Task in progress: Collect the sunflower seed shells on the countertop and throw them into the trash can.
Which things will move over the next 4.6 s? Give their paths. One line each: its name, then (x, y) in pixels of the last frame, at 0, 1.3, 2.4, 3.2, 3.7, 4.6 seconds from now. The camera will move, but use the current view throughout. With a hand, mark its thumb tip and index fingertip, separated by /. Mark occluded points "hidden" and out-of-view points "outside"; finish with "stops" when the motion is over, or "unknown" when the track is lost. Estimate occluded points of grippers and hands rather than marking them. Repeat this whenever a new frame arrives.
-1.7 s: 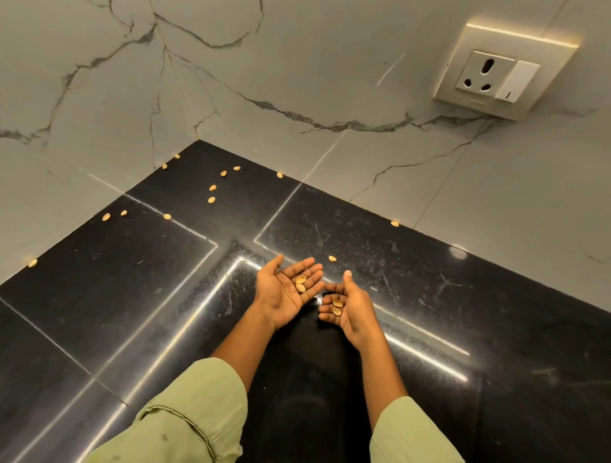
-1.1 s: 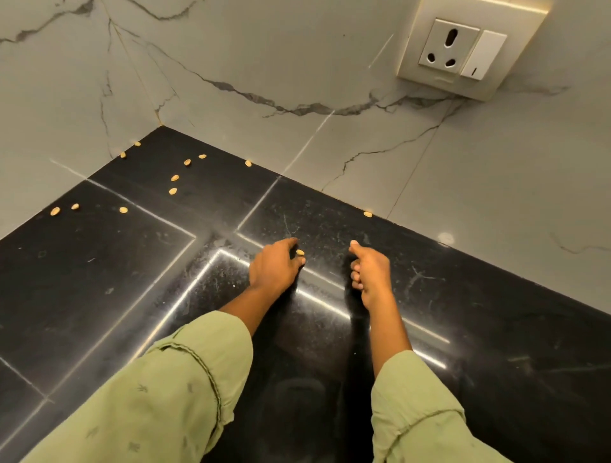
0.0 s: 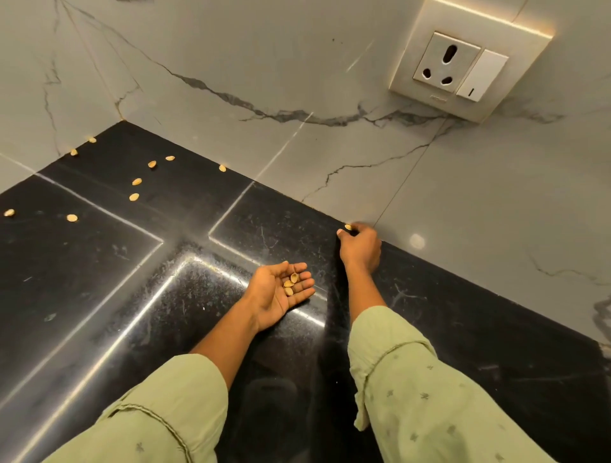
bunch of tan seed shells: (290, 284) (206, 309) hidden hidden outside outside
bunch of tan seed shells: hidden (265, 281) (6, 300) (12, 297) hidden hidden
tan seed shell: (72, 218) (72, 218) (72, 218) (72, 218) (72, 218) (59, 222)
left hand: (289, 264)/(309, 269) (186, 285)/(219, 285) outside outside outside outside
right hand: (343, 227)/(350, 223) (278, 249)/(248, 267) outside outside (44, 235)/(57, 238) (57, 216)/(67, 215)

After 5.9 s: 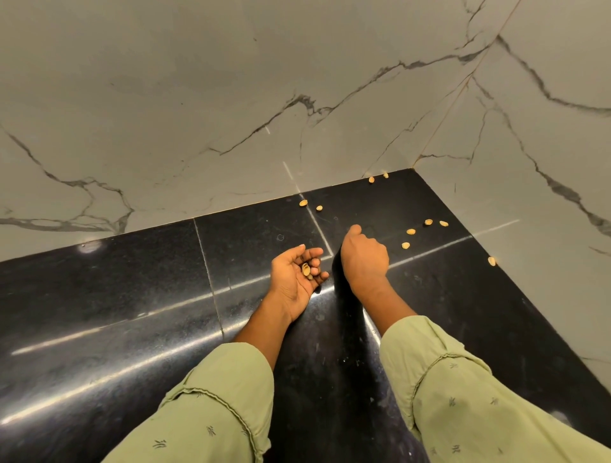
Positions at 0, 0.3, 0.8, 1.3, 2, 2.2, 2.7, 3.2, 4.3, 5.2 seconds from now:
tan seed shell: hidden (343, 254) (342, 258) (348, 258) (348, 257) (346, 259) (329, 270) (327, 269) (67, 267) (67, 267)
left hand: (306, 249)/(325, 253) (305, 249)/(320, 256) (301, 242)/(309, 261) (300, 242)/(310, 262) (301, 243)/(311, 262) (322, 249)/(327, 259) (327, 278)/(329, 266) (334, 270)/(325, 272) (328, 276)/(330, 266) (266, 272)/(268, 271)
right hand: (355, 245)/(355, 240) (348, 246)/(353, 261) (341, 252)/(339, 244) (346, 258)/(346, 252) (353, 253)/(360, 253) (349, 253)/(358, 255) (352, 260)/(354, 278) (349, 262)/(356, 284) (345, 269)/(351, 285) (308, 269)/(311, 277)

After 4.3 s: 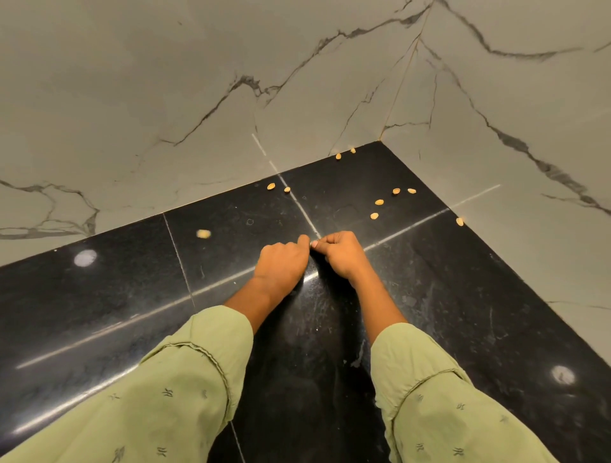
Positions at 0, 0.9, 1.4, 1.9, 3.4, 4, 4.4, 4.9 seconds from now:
bunch of tan seed shells: hidden hidden hidden hidden hidden hidden (119, 315) (239, 254)
bunch of tan seed shells: hidden hidden hidden hidden hidden hidden (197, 301) (312, 281)
tan seed shell: (203, 234) (203, 234) (203, 234) (39, 275) hidden hidden hidden hidden
left hand: (298, 253)/(300, 243) (234, 255)/(237, 254) (61, 295)/(69, 292) (1, 324)/(12, 320) (12, 323)/(9, 322) (1, 325)/(8, 315) (84, 284)/(129, 277) (236, 227)/(248, 229)
right hand: (313, 244)/(319, 258) (277, 248)/(281, 256) (133, 276)/(139, 272) (17, 279)/(39, 261) (29, 286)/(40, 273) (82, 307)/(70, 300) (240, 264)/(190, 271) (361, 250)/(310, 252)

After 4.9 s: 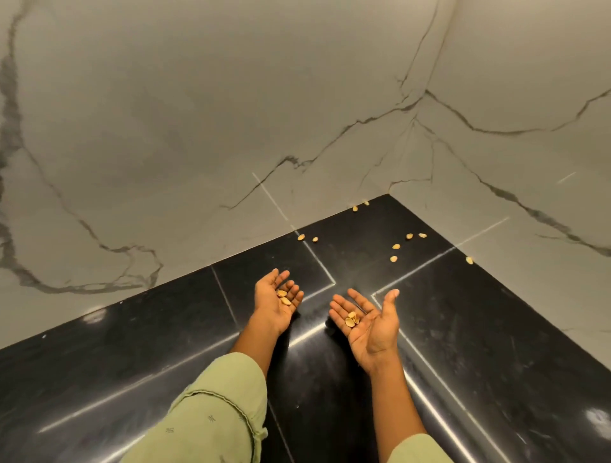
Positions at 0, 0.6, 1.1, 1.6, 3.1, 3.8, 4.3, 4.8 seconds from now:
bunch of tan seed shells: (284, 298) hidden hidden (307, 267) hidden hidden hidden (362, 277)
bunch of tan seed shells: (351, 319) (354, 297) (355, 294) hidden hidden hidden (423, 274) (426, 273)
left hand: (280, 274)/(291, 276) (305, 233)/(297, 233) (302, 225)/(303, 231) (282, 244)/(316, 242) (368, 253)/(370, 260) (363, 250)/(368, 261) (363, 251)/(370, 261) (349, 249)/(381, 256)
right hand: (392, 289)/(346, 293) (386, 270)/(347, 278) (390, 270)/(348, 275) (352, 236)/(335, 253) (393, 259)/(396, 257) (394, 256)/(403, 261) (428, 266)/(421, 261) (404, 240)/(408, 242)

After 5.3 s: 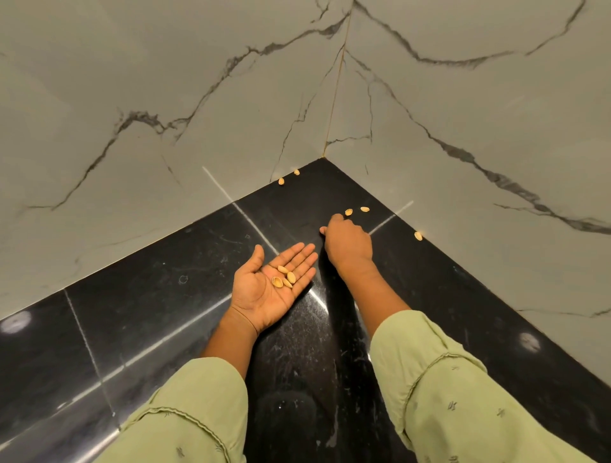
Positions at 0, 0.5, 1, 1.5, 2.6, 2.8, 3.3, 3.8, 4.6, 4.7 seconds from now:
bunch of tan seed shells: (284, 278) (279, 285) (302, 263) (323, 244) (330, 245) (331, 245) hidden hidden (304, 207) (304, 208)
bunch of tan seed shells: (371, 263) (375, 261) (390, 277) hidden (415, 258) (404, 260) hidden hidden (360, 220) (358, 218)
tan seed shell: (331, 231) (331, 231) (330, 246) hidden hidden hidden hidden hidden hidden hidden
tan seed shell: (348, 212) (348, 212) (348, 212) (348, 212) (353, 214) (330, 233) hidden hidden hidden hidden
left hand: (263, 244)/(306, 249) (294, 249)/(296, 252) (334, 246)/(327, 240) (331, 225)/(337, 226) (352, 207)/(358, 216) (328, 223)/(343, 225) (290, 195)/(279, 188) (284, 180)/(277, 185) (294, 185)/(314, 185) (287, 180)/(316, 179)
right hand: (325, 224)/(337, 225) (383, 247)/(366, 243) (408, 247)/(381, 255) (424, 237)/(425, 235) (415, 241)/(409, 239) (424, 242)/(401, 240) (371, 205)/(379, 198) (364, 204)/(372, 211) (371, 206)/(352, 201) (381, 197)/(348, 194)

